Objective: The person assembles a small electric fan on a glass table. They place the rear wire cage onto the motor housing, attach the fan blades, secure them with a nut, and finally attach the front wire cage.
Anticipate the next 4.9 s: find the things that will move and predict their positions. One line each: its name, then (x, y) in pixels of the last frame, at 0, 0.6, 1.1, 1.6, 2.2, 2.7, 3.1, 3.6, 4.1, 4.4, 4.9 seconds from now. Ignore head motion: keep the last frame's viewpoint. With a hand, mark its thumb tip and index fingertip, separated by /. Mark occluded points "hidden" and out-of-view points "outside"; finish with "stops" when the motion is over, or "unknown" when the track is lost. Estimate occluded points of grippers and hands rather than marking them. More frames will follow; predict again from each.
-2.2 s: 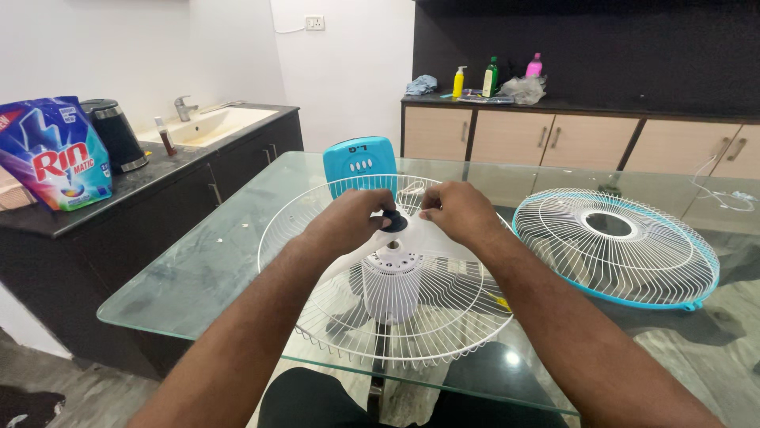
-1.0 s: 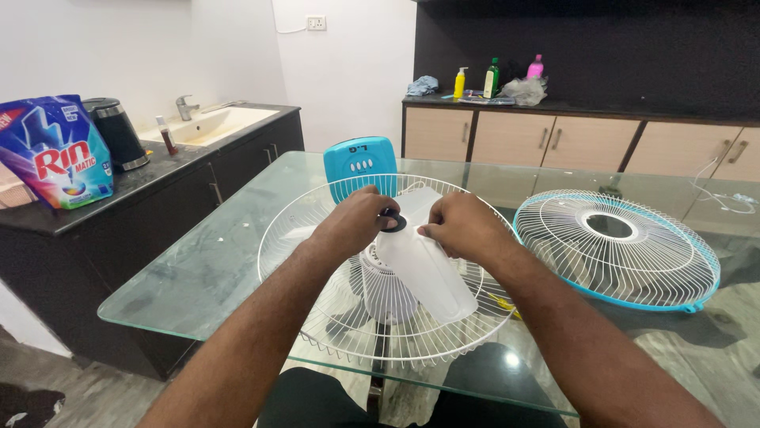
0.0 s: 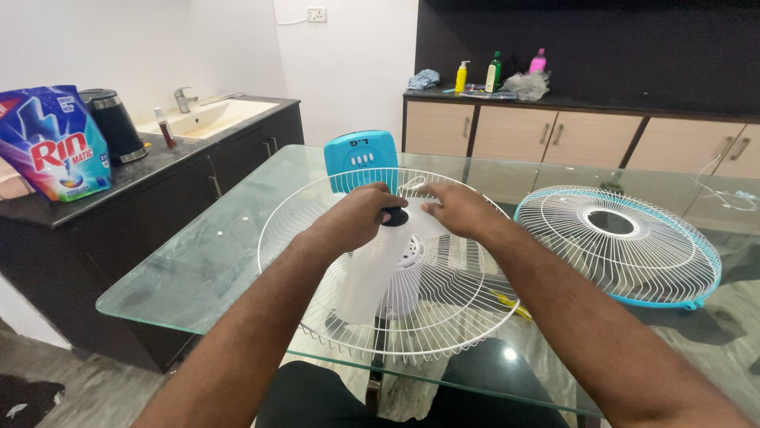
left hand: (388, 217)/(406, 205) (397, 217)/(400, 206) (400, 216)/(396, 208) (400, 217)/(398, 209) (387, 217)/(408, 210) (389, 219)/(407, 218) (391, 222)/(402, 211) (389, 214)/(399, 207) (391, 223)/(395, 210) (391, 236)/(401, 212) (383, 242)/(395, 207)
right hand: (423, 206)/(421, 193) (429, 213)/(433, 203) (432, 215)/(440, 207) (429, 225)/(441, 219) (426, 217)/(433, 212) (429, 213)/(444, 222) (431, 227)/(439, 197) (421, 236)/(429, 251) (429, 224)/(434, 217) (440, 233)/(446, 218) (478, 241)/(490, 222)

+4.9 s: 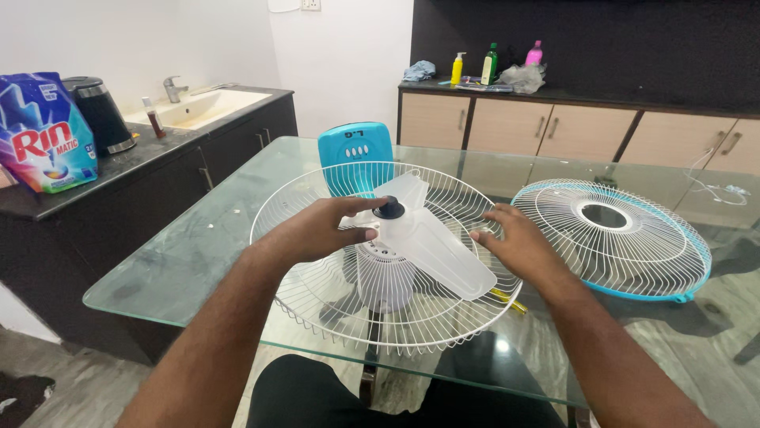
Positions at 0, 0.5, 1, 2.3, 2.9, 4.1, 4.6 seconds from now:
blue plastic rim ring: (610, 240) (610, 240) (610, 240) (613, 241) (612, 236) (481, 175) (422, 191)
left hand: (377, 237)/(389, 202) (380, 249)/(389, 206) (380, 245)/(386, 210) (339, 236)/(337, 193) (294, 230)/(280, 202) (282, 222)/(262, 201) (272, 219)/(260, 209)
right hand: (473, 235)/(484, 216) (502, 213)/(498, 208) (562, 251)/(573, 233) (572, 276)/(578, 269) (574, 273)/(577, 265) (499, 215)/(499, 201) (438, 241)/(435, 229)

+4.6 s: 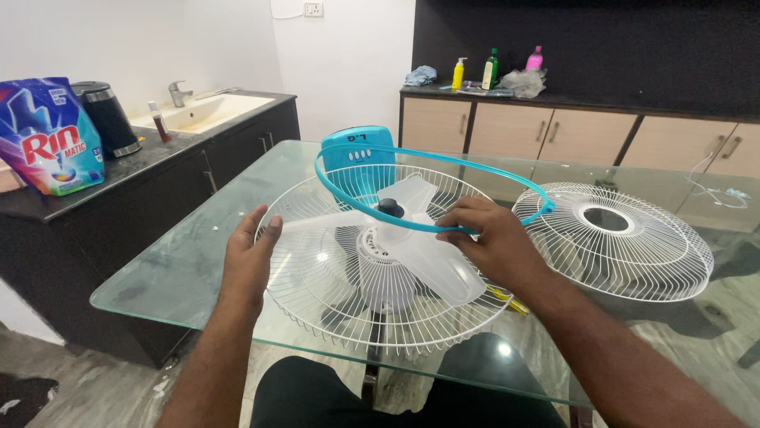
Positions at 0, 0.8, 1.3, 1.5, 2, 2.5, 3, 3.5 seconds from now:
blue plastic rim ring: (433, 190) (388, 228) (388, 235) (389, 240) (390, 248) stops
left hand: (278, 220)/(266, 210) (277, 225)/(260, 217) (265, 237)/(262, 215) (263, 237)/(260, 214) (259, 239)/(259, 215) (262, 239)/(261, 215) (273, 243)/(259, 213) (272, 247)/(262, 204)
right hand: (442, 243)/(440, 231) (415, 295)/(409, 281) (411, 312)/(402, 297) (423, 314)/(409, 299) (505, 220)/(515, 206) (509, 232)/(521, 221) (513, 236)/(520, 223) (514, 232)/(514, 219)

